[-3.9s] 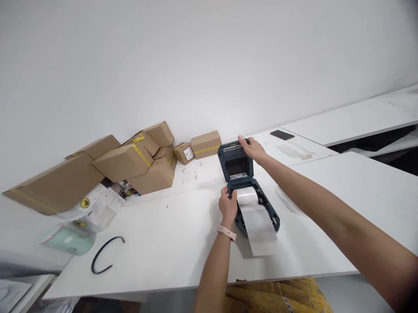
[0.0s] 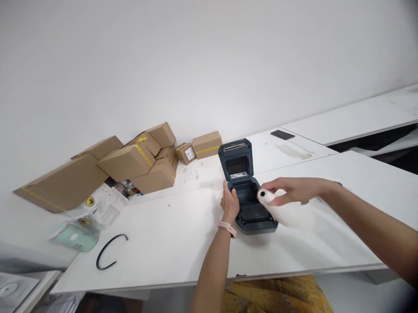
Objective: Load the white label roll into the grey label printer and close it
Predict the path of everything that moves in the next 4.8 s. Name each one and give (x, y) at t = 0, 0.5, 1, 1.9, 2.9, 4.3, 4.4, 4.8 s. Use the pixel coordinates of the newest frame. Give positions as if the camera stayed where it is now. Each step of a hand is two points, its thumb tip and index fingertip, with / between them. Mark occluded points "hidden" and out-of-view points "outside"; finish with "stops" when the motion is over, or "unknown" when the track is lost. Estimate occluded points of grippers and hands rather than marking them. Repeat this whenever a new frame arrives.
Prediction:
small white paper roll: (270, 189) (249, 195) (247, 195) (252, 201) (248, 199) (248, 198) (248, 199) hidden
left hand: (233, 189)/(225, 181) (234, 190)/(224, 182) (236, 192)/(224, 184) (237, 190)/(224, 184) (255, 231)/(262, 233) stops

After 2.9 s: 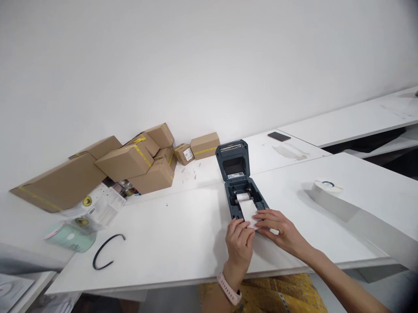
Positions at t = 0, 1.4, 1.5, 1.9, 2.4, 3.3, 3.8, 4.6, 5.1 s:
grey label printer: (243, 194) (247, 194) (247, 195) (248, 198) stops
left hand: (250, 229)/(256, 230) (251, 229)/(259, 230) (251, 230)/(258, 230) (250, 230)/(258, 229) (239, 218)/(227, 207) (239, 206)/(234, 198) (247, 234)/(247, 235) (264, 224)/(266, 229) (242, 232)/(248, 238)
right hand: (260, 228)/(254, 226) (253, 163)/(246, 159) (258, 182)/(251, 171) (263, 209)/(257, 194) (264, 205)/(262, 197) (264, 205)/(263, 199) (271, 217)/(266, 202) (274, 222)/(262, 209) (254, 215)/(247, 203)

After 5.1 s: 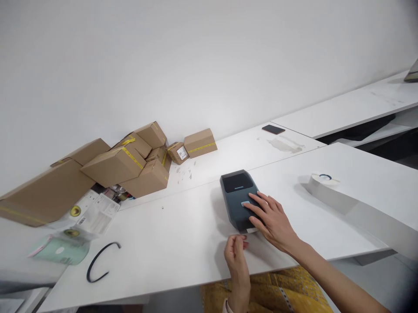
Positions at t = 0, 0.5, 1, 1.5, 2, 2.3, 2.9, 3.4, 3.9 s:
grey label printer: (242, 202) (241, 202) (243, 198) (240, 194) stops
left hand: (239, 234)/(246, 240) (231, 227)/(227, 220) (232, 219)/(226, 209) (224, 194)/(220, 188) (231, 188)/(220, 181) (230, 188)/(220, 181) (229, 191)/(221, 181) (229, 189)/(221, 182) (225, 189)/(220, 181)
right hand: (250, 216)/(243, 204) (249, 218)/(244, 204) (246, 183)/(238, 171) (228, 135)/(228, 135) (237, 150)/(234, 140) (231, 137)/(228, 135) (236, 151)/(236, 140) (242, 182)/(239, 196) (234, 192)/(237, 194)

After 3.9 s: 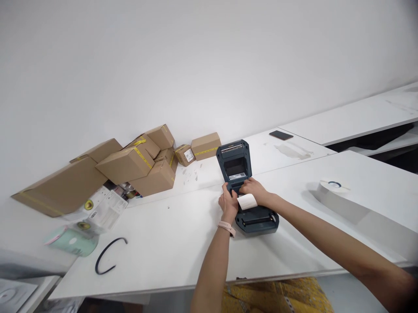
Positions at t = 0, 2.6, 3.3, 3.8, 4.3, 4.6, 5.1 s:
wide white label roll: (334, 190) (286, 194) (246, 197) stops
left hand: (232, 192)/(227, 184) (232, 192)/(228, 186) (231, 192)/(226, 185) (233, 192)/(229, 186) (234, 197)/(231, 189) (238, 234)/(246, 212) (256, 239)/(263, 238)
right hand: (241, 195)/(244, 197) (291, 208)/(277, 189) (252, 206)/(239, 192) (251, 203)/(237, 193) unknown

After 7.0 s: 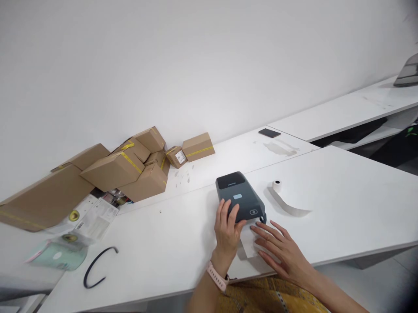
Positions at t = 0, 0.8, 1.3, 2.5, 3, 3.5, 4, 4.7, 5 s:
left hand: (243, 219)/(238, 205) (229, 212)/(217, 205) (232, 213)/(228, 203) (224, 235)/(228, 231) (254, 246)/(266, 264) (221, 239)/(224, 233) (229, 227)/(220, 215) (221, 211)/(214, 197) (216, 201)/(213, 193)
right hand: (264, 252)/(254, 245) (254, 204)/(256, 197) (253, 205)/(254, 199) (256, 216)/(246, 207) (256, 215)/(246, 206) (245, 217)/(238, 208) (255, 213)/(255, 194) (249, 196)/(246, 178) (234, 161)/(231, 156)

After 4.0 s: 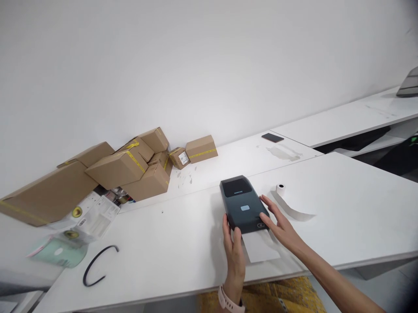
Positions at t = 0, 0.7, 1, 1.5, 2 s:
grey label printer: (244, 205) (243, 198) (243, 195) (239, 193) (239, 195)
left hand: (235, 228)/(225, 216) (227, 212)/(219, 198) (222, 202)/(218, 194) (227, 193)/(223, 192) (224, 194)/(220, 189)
right hand: (261, 215)/(261, 197) (255, 198)/(252, 180) (241, 163)/(238, 158) (232, 140)/(234, 143) (244, 205)/(229, 191)

